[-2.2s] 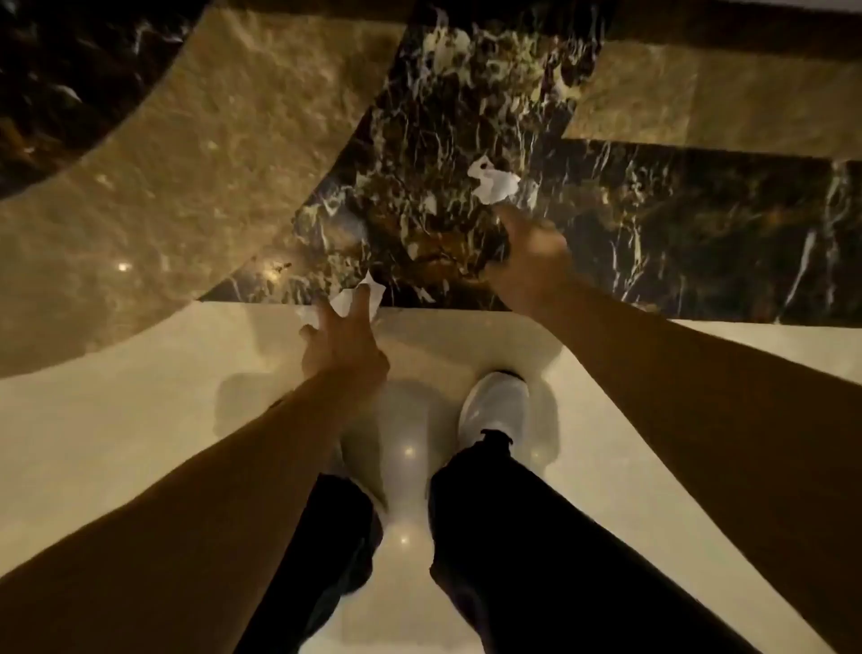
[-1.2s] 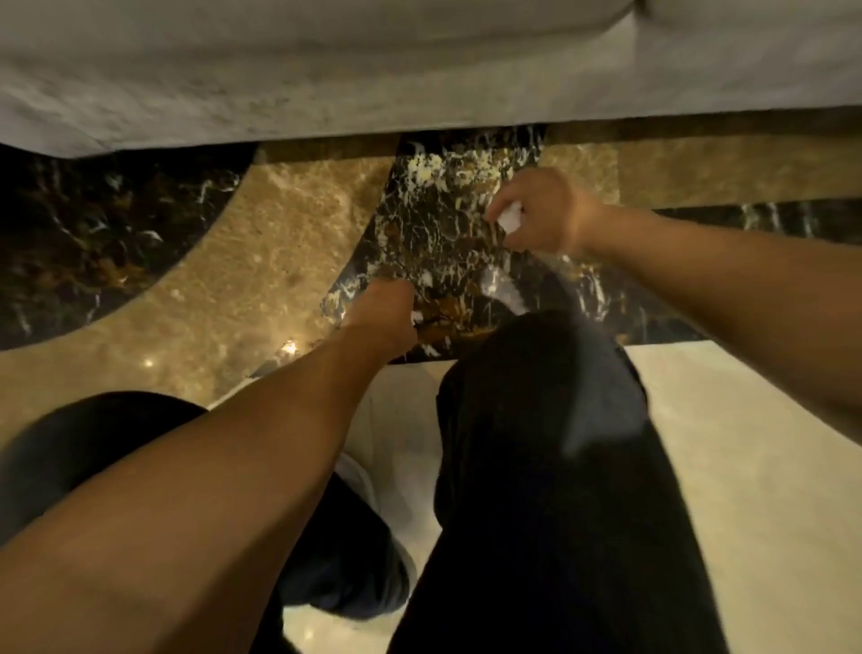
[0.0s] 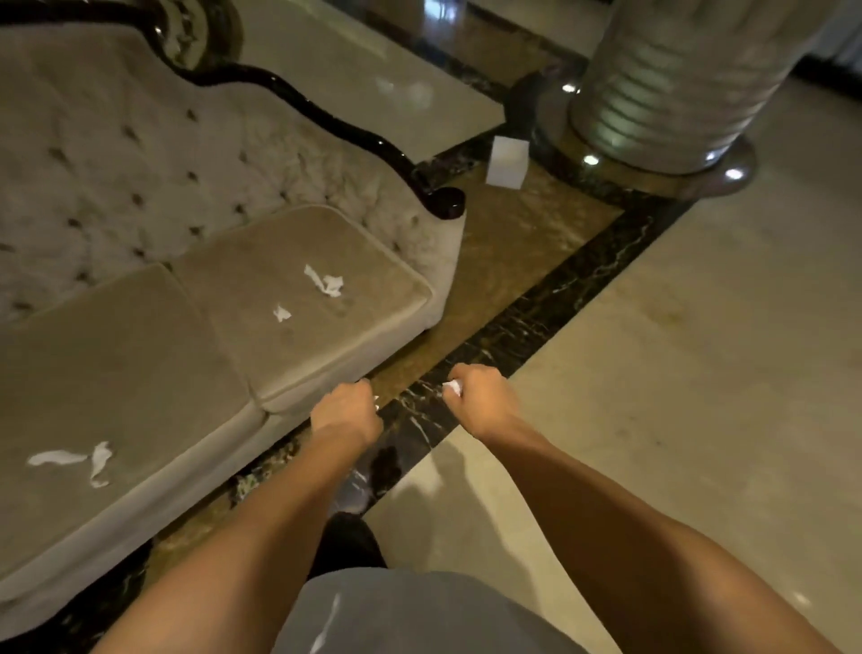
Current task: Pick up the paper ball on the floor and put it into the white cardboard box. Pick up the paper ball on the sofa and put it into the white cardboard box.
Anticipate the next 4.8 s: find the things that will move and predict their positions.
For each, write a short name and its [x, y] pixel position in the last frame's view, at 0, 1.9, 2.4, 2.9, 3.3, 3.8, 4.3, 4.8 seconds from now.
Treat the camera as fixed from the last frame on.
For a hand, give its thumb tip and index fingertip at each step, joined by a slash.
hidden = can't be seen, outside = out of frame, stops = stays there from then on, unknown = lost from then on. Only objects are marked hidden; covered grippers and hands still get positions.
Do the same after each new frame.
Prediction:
crumpled white paper: [376, 401] [587, 53] [555, 49] [540, 70] hidden hidden hidden hidden
crumpled white paper: [453, 387] [618, 37] hidden hidden hidden hidden hidden hidden
left hand: [373, 411]/[369, 405] [588, 51]/[581, 52] [557, 34]/[546, 36] [534, 62]/[526, 68] [515, 133]/[508, 136] [506, 132]/[500, 133] [515, 74]/[504, 74] [542, 50]/[533, 51]
right hand: [441, 383]/[448, 388] [617, 36]/[611, 40] [576, 38]/[574, 42] [544, 55]/[541, 59] [518, 130]/[516, 131] [516, 125]/[512, 126] [519, 65]/[511, 63] [533, 13]/[523, 12]

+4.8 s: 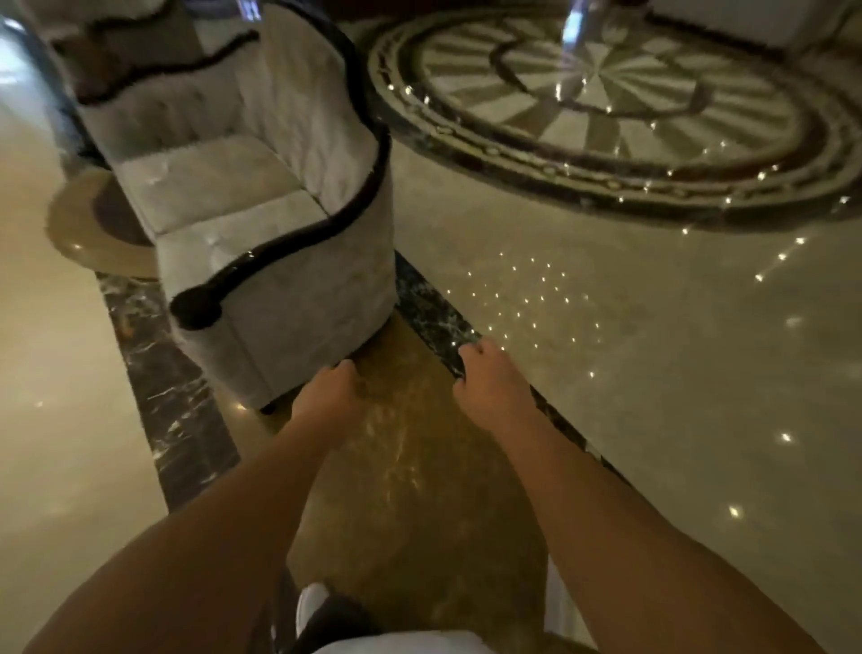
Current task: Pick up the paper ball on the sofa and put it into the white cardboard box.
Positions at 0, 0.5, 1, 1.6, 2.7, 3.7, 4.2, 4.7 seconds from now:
long crumpled white paper: hidden [240, 260] [240, 260] [240, 260] [206, 250] [229, 486] [497, 577] [629, 607]
left hand: [361, 398]/[356, 378] [23, 350]/[7, 335] [34, 248]/[29, 236] [141, 210]/[149, 206] [173, 235]/[185, 235] [204, 448]/[220, 446] unknown
right hand: [458, 373]/[459, 351] [116, 275]/[116, 258] [89, 196]/[88, 190] [177, 205]/[184, 199] [198, 248]/[210, 241] [178, 497]/[216, 489] [481, 572]/[517, 582] [633, 616]/[639, 619]

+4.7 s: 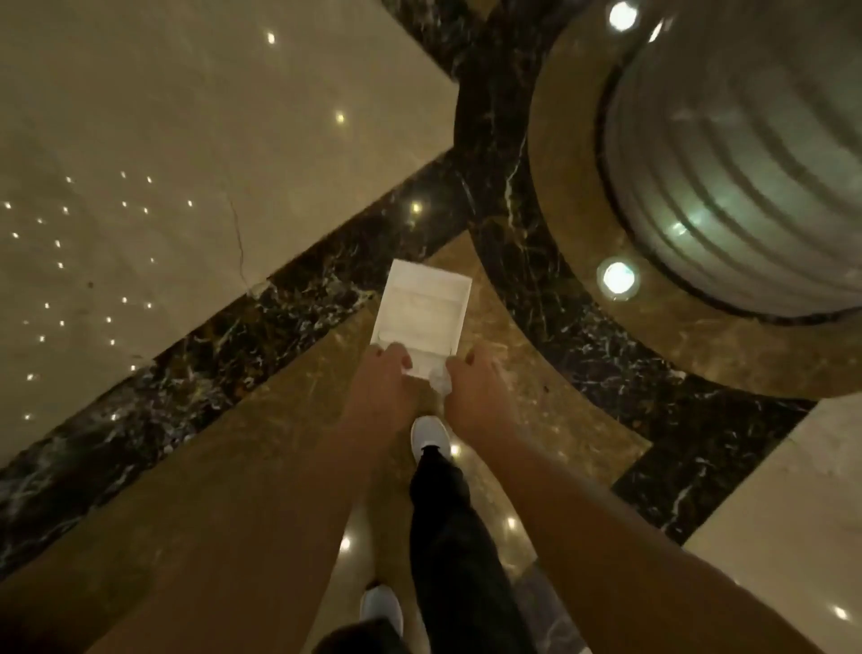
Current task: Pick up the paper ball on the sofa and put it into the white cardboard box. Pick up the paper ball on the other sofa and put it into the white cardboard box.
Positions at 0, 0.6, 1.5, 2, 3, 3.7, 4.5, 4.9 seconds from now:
left hand: [414, 354]/[424, 346] [411, 336]/[387, 299] outside unknown
right hand: [452, 390]/[453, 375] [428, 326]/[442, 286] outside unknown

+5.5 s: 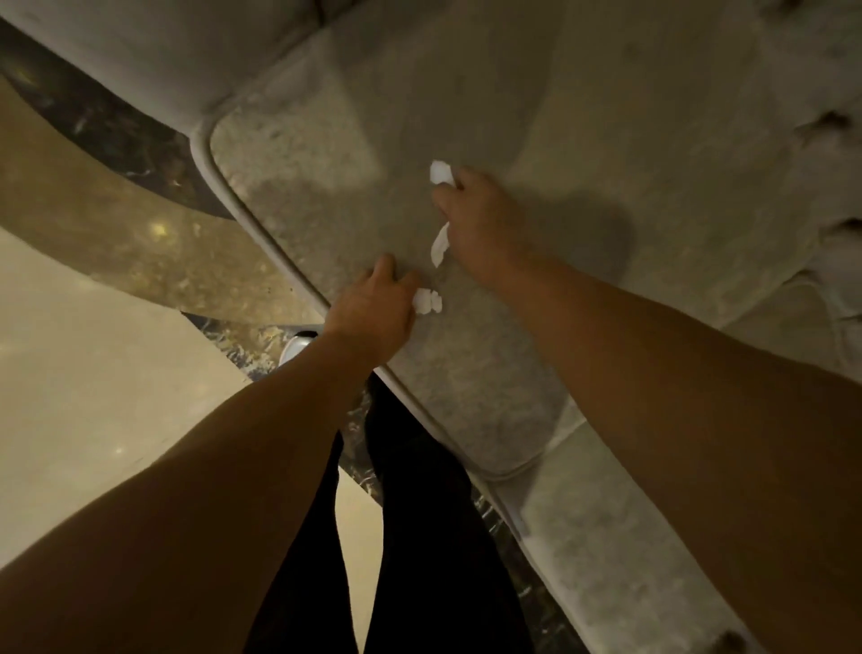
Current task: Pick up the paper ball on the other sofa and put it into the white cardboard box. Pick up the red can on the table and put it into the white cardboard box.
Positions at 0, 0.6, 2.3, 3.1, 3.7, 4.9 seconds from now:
crumpled white paper with a thin tail: [427, 301] outside outside outside outside hidden
twisted white paper strip: [442, 209] outside outside outside outside hidden
left hand: [412, 305]/[412, 279] outside outside outside outside outside
right hand: [441, 207]/[443, 219] outside outside outside outside outside

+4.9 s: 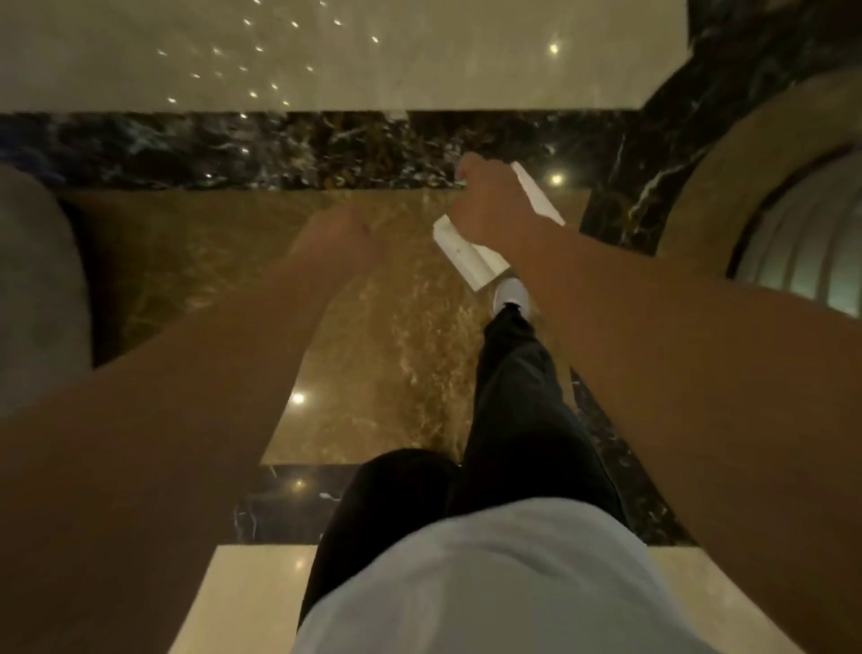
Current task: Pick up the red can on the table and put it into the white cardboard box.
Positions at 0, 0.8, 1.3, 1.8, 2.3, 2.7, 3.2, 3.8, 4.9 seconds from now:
left hand: [379, 243]/[372, 236] outside outside outside outside outside outside outside outside
right hand: [458, 200]/[461, 177] outside outside outside outside outside outside outside outside

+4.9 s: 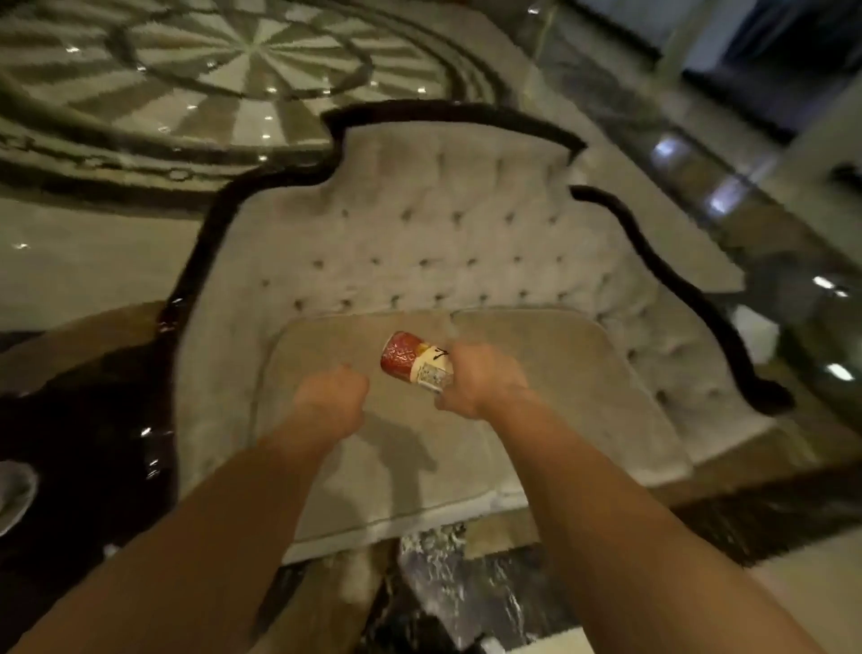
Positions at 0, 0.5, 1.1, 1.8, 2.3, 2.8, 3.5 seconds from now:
small white paper ball: hidden hidden hidden outside outside [861, 305] hidden
red and cream can-shaped bottle: [424, 364] outside outside outside outside outside [781, 344]
left hand: [356, 403]/[356, 391] [852, 478]/[838, 472] outside outside unknown
right hand: [436, 401]/[443, 365] outside outside outside outside outside [779, 345]/[785, 348]

